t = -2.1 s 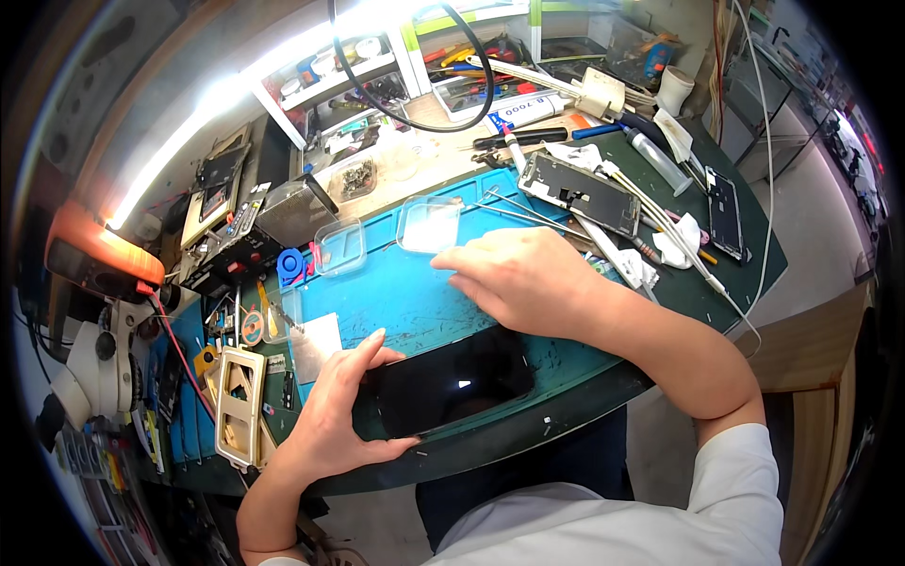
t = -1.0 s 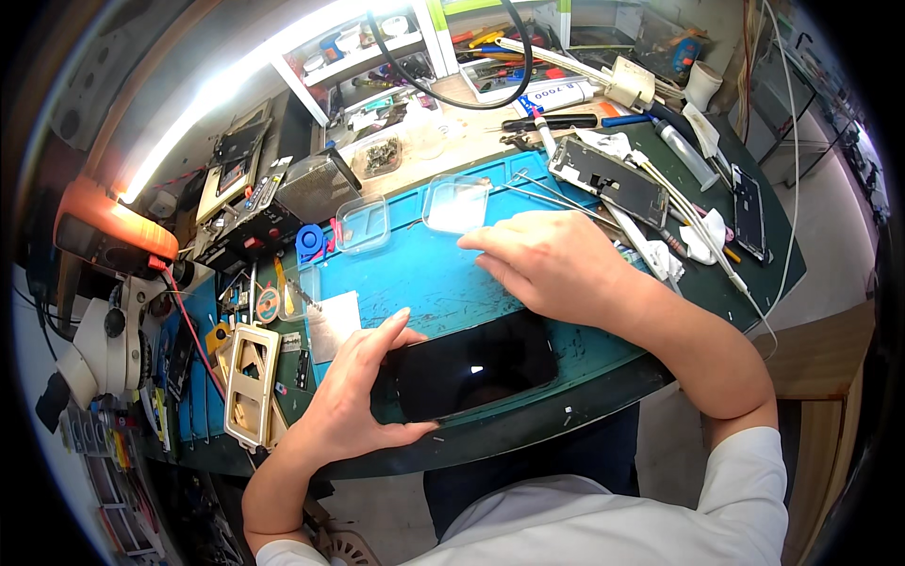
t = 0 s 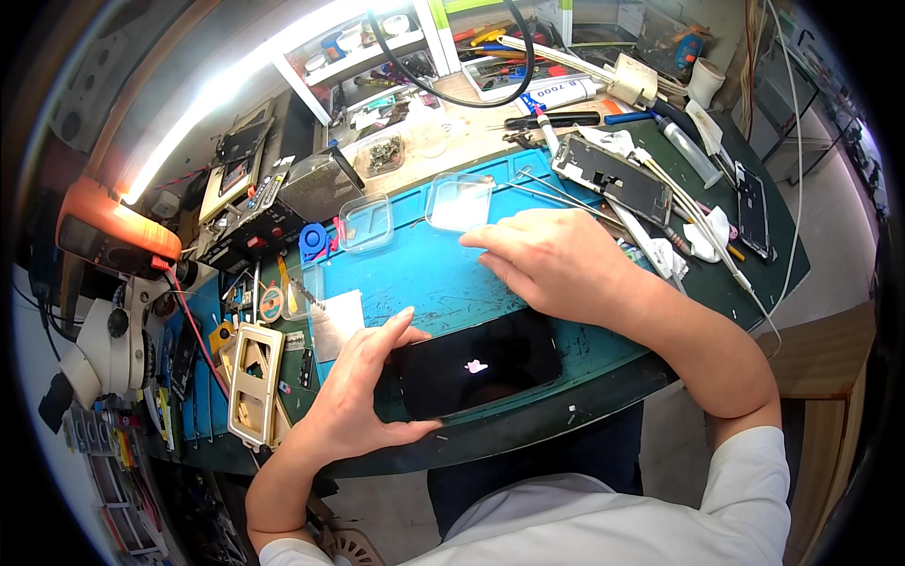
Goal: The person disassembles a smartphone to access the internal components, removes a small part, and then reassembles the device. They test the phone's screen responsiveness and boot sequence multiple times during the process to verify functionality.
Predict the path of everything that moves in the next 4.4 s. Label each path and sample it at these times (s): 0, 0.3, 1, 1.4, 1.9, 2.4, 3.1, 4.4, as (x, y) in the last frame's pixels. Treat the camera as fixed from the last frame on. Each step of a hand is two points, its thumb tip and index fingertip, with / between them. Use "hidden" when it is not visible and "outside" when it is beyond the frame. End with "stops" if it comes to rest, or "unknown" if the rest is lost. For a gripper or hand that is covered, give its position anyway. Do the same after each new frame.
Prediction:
silver smartphone with black screen: (475, 365) (476, 359) (435, 299) (434, 301) (401, 308) (406, 321) (402, 325) (397, 300)
left hand: (429, 419)/(411, 308) (426, 412)/(404, 314) (343, 292)/(403, 260) (373, 301)/(464, 286) (328, 310)/(444, 303) (330, 316)/(446, 315) (330, 318)/(441, 321) (329, 301)/(440, 293)
right hand: (496, 264)/(481, 245) (481, 292)/(474, 262) (467, 297)/(447, 274) (460, 303)/(454, 283) (430, 326)/(430, 292) (441, 327)/(460, 302) (453, 310)/(465, 303) (465, 311)/(457, 305)

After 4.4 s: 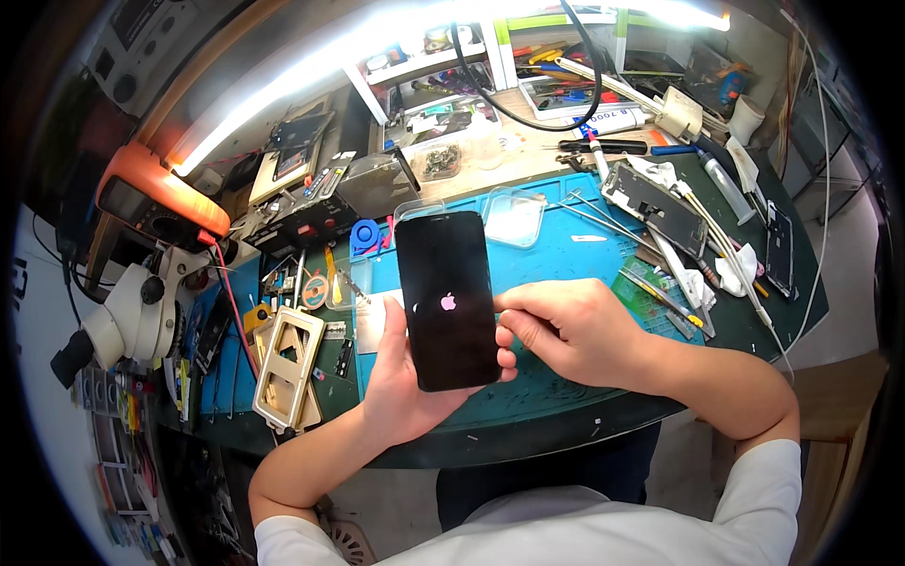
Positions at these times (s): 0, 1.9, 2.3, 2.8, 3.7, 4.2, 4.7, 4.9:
left hand: (379, 294)/(489, 300) (382, 297)/(491, 307) (384, 298)/(494, 308) (388, 303)/(488, 307) (379, 304)/(491, 308) (384, 314)/(497, 320) (365, 321)/(500, 325) (386, 344)/(491, 321)
right hand: (512, 319)/(503, 312) (506, 330)/(507, 332) (507, 330)/(508, 328) (509, 327)/(514, 332) (509, 330)/(516, 334) (511, 338)/(511, 335) (509, 335)/(509, 335) (509, 332)/(501, 319)

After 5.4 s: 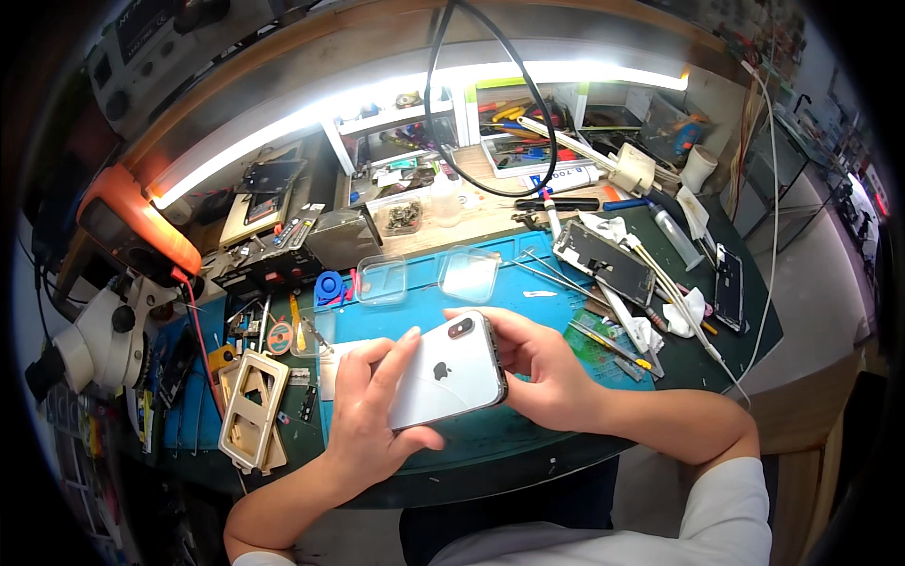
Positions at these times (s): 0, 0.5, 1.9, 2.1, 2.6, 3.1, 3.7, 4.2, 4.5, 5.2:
silver smartphone with black screen: (444, 372) (427, 360) (424, 358) (423, 358) (428, 355) (418, 357) (414, 364) (423, 361) (426, 361) (436, 361)
left hand: (455, 442)/(410, 336) (437, 433)/(378, 325) (418, 418)/(386, 334) (422, 419)/(387, 333) (436, 417)/(390, 330) (406, 416)/(391, 336) (345, 353)/(450, 363) (366, 354)/(446, 352) (372, 354)/(448, 351) (447, 422)/(451, 362)
right hand: (477, 376)/(452, 314) (462, 412)/(449, 289) (476, 391)/(444, 292) (478, 391)/(446, 292) (462, 397)/(445, 296) (456, 403)/(441, 296) (467, 349)/(454, 352) (471, 344)/(452, 341) (472, 344)/(454, 344) (471, 344)/(471, 294)

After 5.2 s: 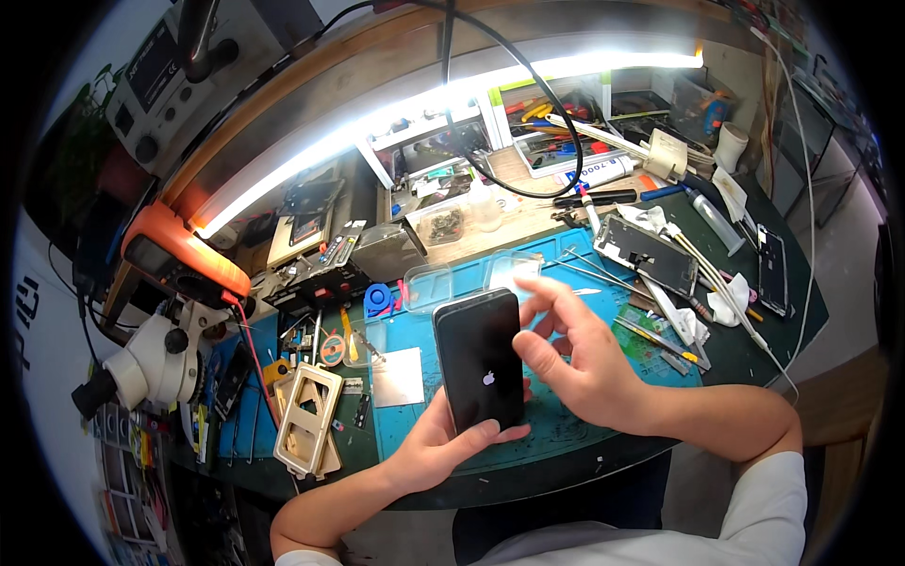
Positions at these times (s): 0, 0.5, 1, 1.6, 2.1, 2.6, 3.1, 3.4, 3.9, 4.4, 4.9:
silver smartphone with black screen: (482, 365) (494, 356) (494, 354) (463, 348) (464, 349) (472, 355) (469, 355) (477, 348) (482, 347) stops
left hand: (494, 424)/(497, 365) (521, 440)/(511, 374) (474, 403)/(500, 352) (419, 365)/(485, 341) (399, 356)/(484, 341) (413, 361)/(483, 343) (426, 368)/(482, 350) (426, 364)/(485, 346) (444, 362)/(496, 347) (435, 356)/(491, 337) (437, 359)/(492, 344)
right hand: (513, 347)/(512, 298) (479, 390)/(512, 269) (477, 383)/(510, 269) (513, 343)/(500, 306) (520, 352)/(494, 343) (517, 356)/(497, 344) (519, 361)/(504, 357) (526, 360)/(514, 370) (529, 354)/(524, 374) (533, 355)/(514, 366) (532, 357)/(520, 370)

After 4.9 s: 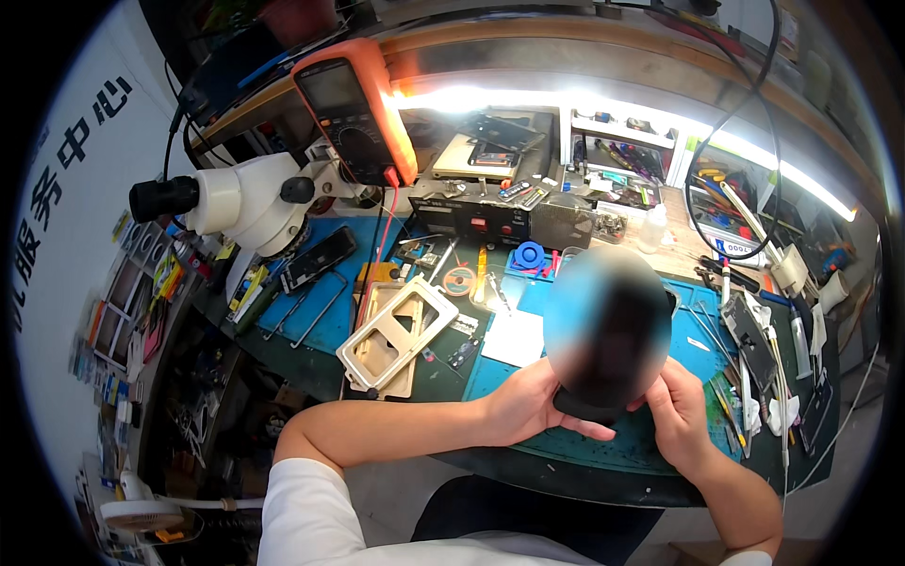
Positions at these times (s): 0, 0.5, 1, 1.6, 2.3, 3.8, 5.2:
silver smartphone with black screen: (618, 350) (609, 343) (603, 337) (588, 324) (590, 328) (585, 327) (593, 337)
left hand: (576, 339)/(619, 350) (566, 338)/(609, 343) (558, 331)/(604, 335) (540, 312)/(601, 326) (531, 311)/(604, 332) (534, 312)/(600, 324) (542, 318)/(607, 332)
right hand: (650, 376)/(628, 383) (638, 379)/(623, 382) (638, 378)/(635, 341) (596, 446)/(597, 404) (586, 450)/(586, 401) (590, 409)/(615, 345) (586, 406)/(599, 350)

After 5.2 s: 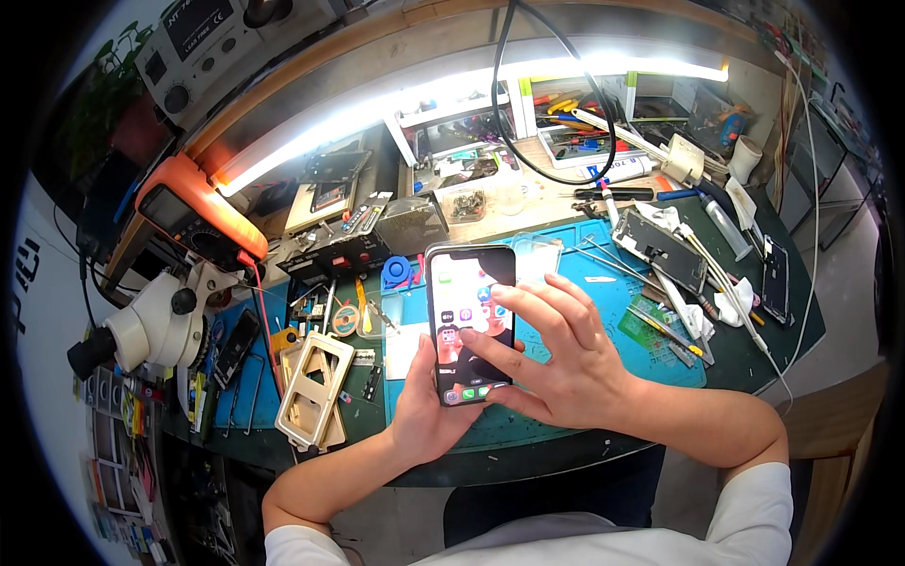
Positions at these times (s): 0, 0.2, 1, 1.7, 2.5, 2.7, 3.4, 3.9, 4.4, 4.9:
silver smartphone with black screen: (472, 325) hidden hidden (473, 325) (466, 325) (466, 327) (469, 328) (470, 328) (500, 342) (473, 321)

